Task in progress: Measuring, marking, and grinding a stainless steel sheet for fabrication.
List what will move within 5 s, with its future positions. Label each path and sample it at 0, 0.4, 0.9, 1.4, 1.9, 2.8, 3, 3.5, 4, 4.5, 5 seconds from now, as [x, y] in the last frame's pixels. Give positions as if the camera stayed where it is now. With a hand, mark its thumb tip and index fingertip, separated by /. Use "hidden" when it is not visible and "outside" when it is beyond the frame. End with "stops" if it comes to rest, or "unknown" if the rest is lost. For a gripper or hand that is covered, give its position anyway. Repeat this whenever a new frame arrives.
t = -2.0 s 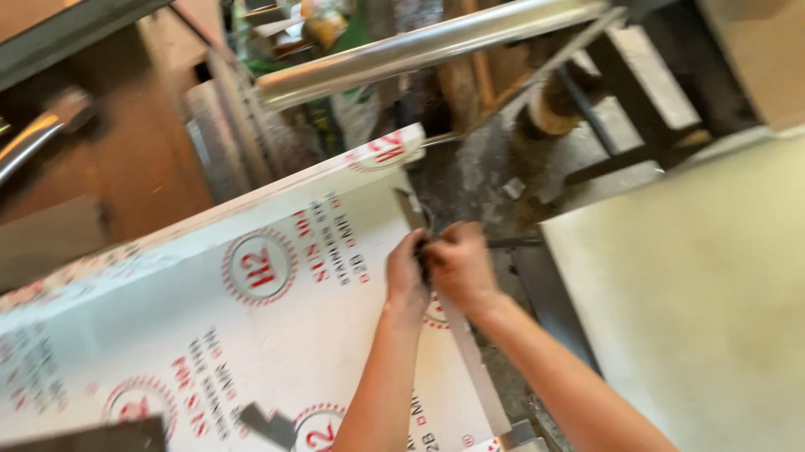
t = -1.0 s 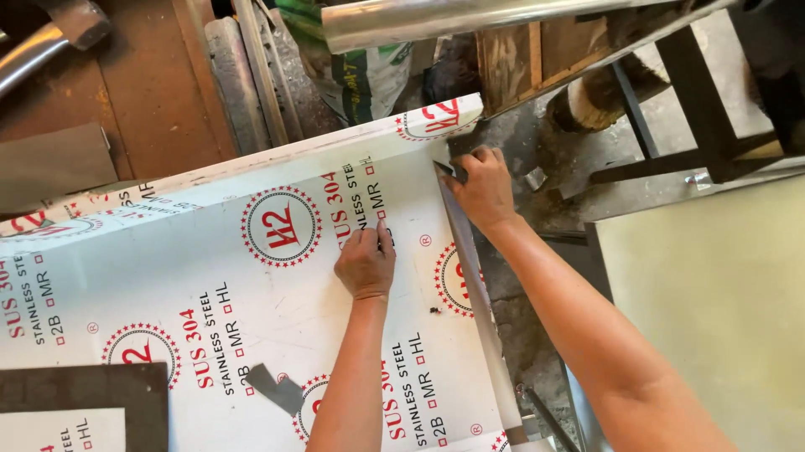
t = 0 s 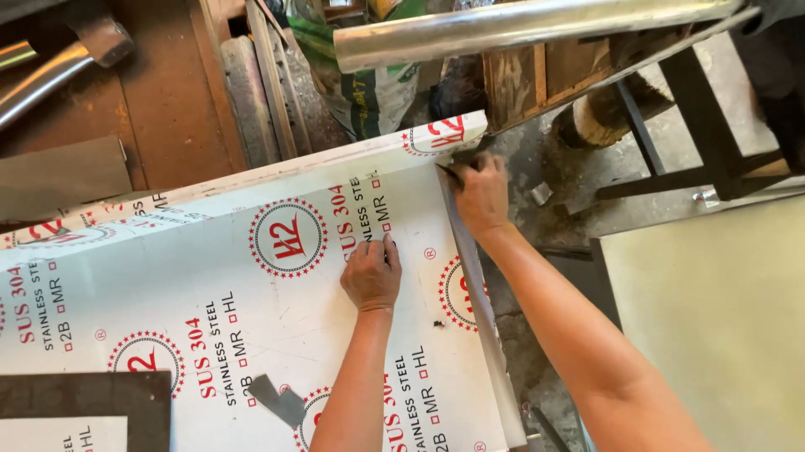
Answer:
small dark metal blade: [452, 173] [449, 167] [491, 170] [448, 167] [459, 163] [480, 167] [495, 159] [477, 172] [482, 184] [481, 166] [477, 164]
right hand: [449, 179]/[451, 162] [456, 168]/[462, 165] [478, 166]/[482, 157] [445, 163]/[450, 158] [461, 169]/[467, 166] [469, 159]/[475, 159] [483, 154]/[493, 152] [486, 173]/[474, 171] [488, 180]/[483, 184] [476, 160]/[482, 155] [473, 157]/[474, 157]

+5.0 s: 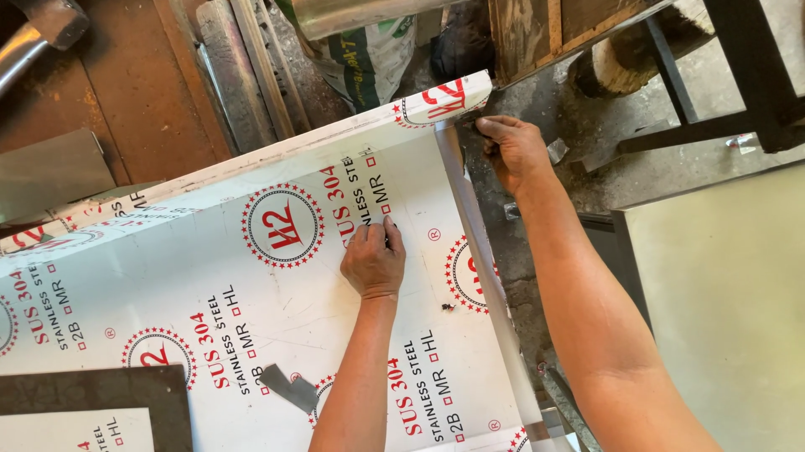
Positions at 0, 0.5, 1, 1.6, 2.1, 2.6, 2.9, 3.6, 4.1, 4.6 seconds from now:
small dark metal blade: [483, 131] [464, 158] [479, 147] [478, 160] [507, 176] [517, 243] [502, 187] [510, 181] [513, 278] [510, 279]
right hand: [479, 124]/[479, 123] [468, 153]/[465, 153] [475, 150]/[478, 150] [465, 148]/[471, 153] [505, 167]/[505, 173] [516, 228]/[511, 239] [490, 187]/[489, 181] [494, 175]/[503, 176] [502, 275]/[505, 269] [503, 274]/[509, 278]

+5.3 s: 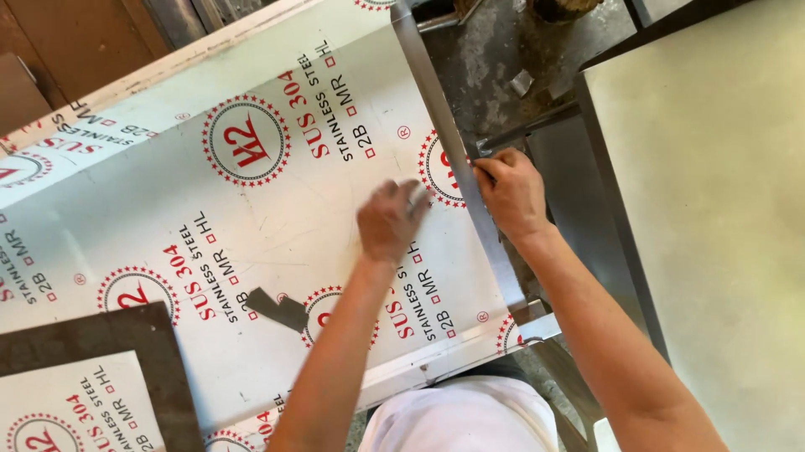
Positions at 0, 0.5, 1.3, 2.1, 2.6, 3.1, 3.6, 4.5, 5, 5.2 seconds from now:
small dark metal blade: [479, 167] [478, 159] [472, 157] [470, 158] [511, 141] [499, 146] [488, 150] [494, 113] [452, 242] [425, 264]
left hand: [426, 187]/[412, 184] [428, 203]/[421, 204] [427, 199]/[414, 209] [427, 198]/[413, 209] [427, 197]/[414, 207] [428, 196]/[414, 207] [429, 195]/[414, 208] [428, 193]/[412, 207] [425, 203]/[446, 216] [409, 222]/[414, 246]
right hand: [478, 169]/[479, 161] [480, 162]/[488, 160] [474, 165]/[483, 163] [470, 165]/[477, 163] [500, 140]/[510, 138] [472, 159]/[479, 158] [479, 147]/[481, 143] [477, 123]/[484, 120] [444, 234]/[452, 226] [431, 272]/[441, 241]

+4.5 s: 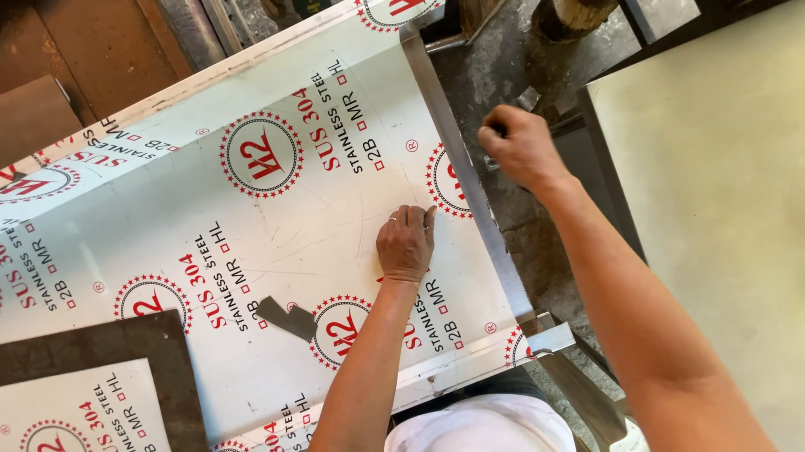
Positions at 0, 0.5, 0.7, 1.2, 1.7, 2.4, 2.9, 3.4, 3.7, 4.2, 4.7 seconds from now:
small dark metal blade: [497, 129] [458, 254] [431, 276] hidden hidden [494, 222] [498, 218] [502, 214] [501, 220] [500, 230] [506, 229]
left hand: [434, 207]/[418, 220] [431, 217]/[451, 230] [416, 235]/[421, 259] [270, 292]/[273, 319] [294, 307]/[286, 326] [297, 308]/[290, 331] stops
right hand: [481, 139]/[488, 137] [450, 246]/[458, 238] [437, 283]/[446, 253] [709, 246]/[709, 277] [499, 241]/[512, 230] [485, 216]/[492, 216] [491, 215]/[492, 216] [495, 214]/[503, 213] [514, 214]/[514, 212] [493, 221]/[500, 219] [496, 228]/[500, 219]

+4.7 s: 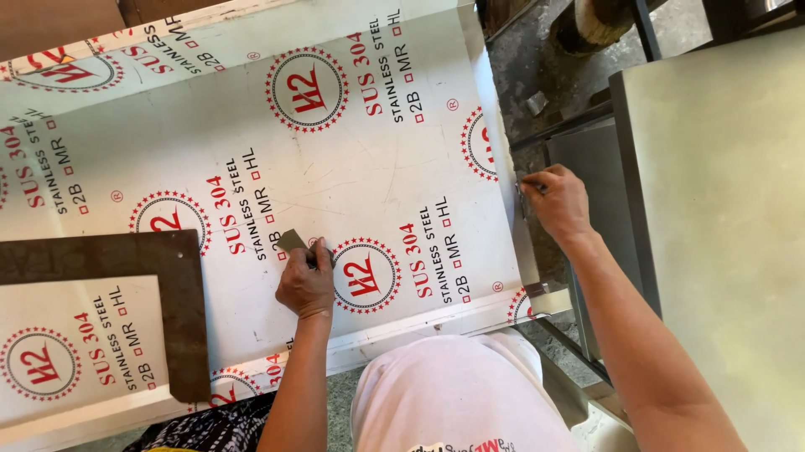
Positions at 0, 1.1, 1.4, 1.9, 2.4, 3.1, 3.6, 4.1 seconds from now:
small dark metal blade: [531, 188] [527, 183] [531, 185] [538, 189] [544, 192] [534, 207] [532, 200] [549, 196]
right hand: [522, 187]/[526, 179] [514, 184]/[528, 182] [517, 179]/[526, 177] [518, 181]/[524, 177] [534, 195]/[542, 196] [538, 198]/[540, 196] [522, 198]/[526, 194] [532, 192]/[538, 191]

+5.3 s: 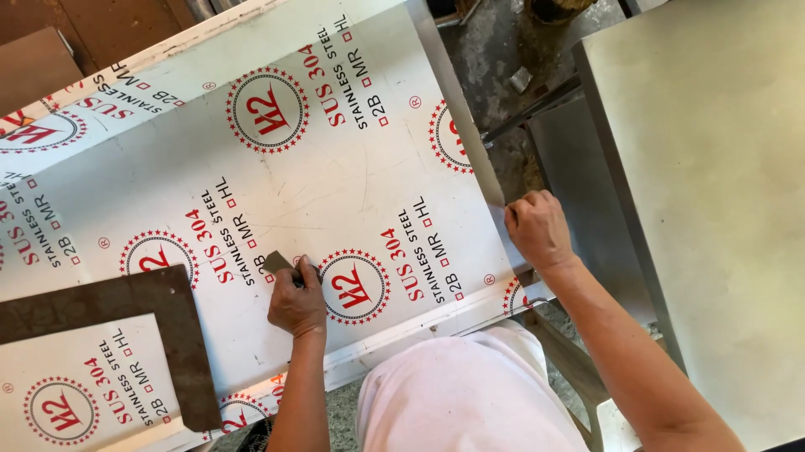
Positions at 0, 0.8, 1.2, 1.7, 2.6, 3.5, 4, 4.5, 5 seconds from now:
small dark metal blade: hidden hidden hidden [534, 202] hidden [519, 214] [515, 181] [510, 142] hidden
right hand: [506, 211]/[512, 210] [509, 210]/[515, 211] [516, 206]/[518, 207] [522, 201]/[525, 198] [508, 206]/[515, 204] [515, 205]/[513, 207] [514, 197]/[522, 201] [498, 140]/[501, 135] [475, 122]/[479, 125]

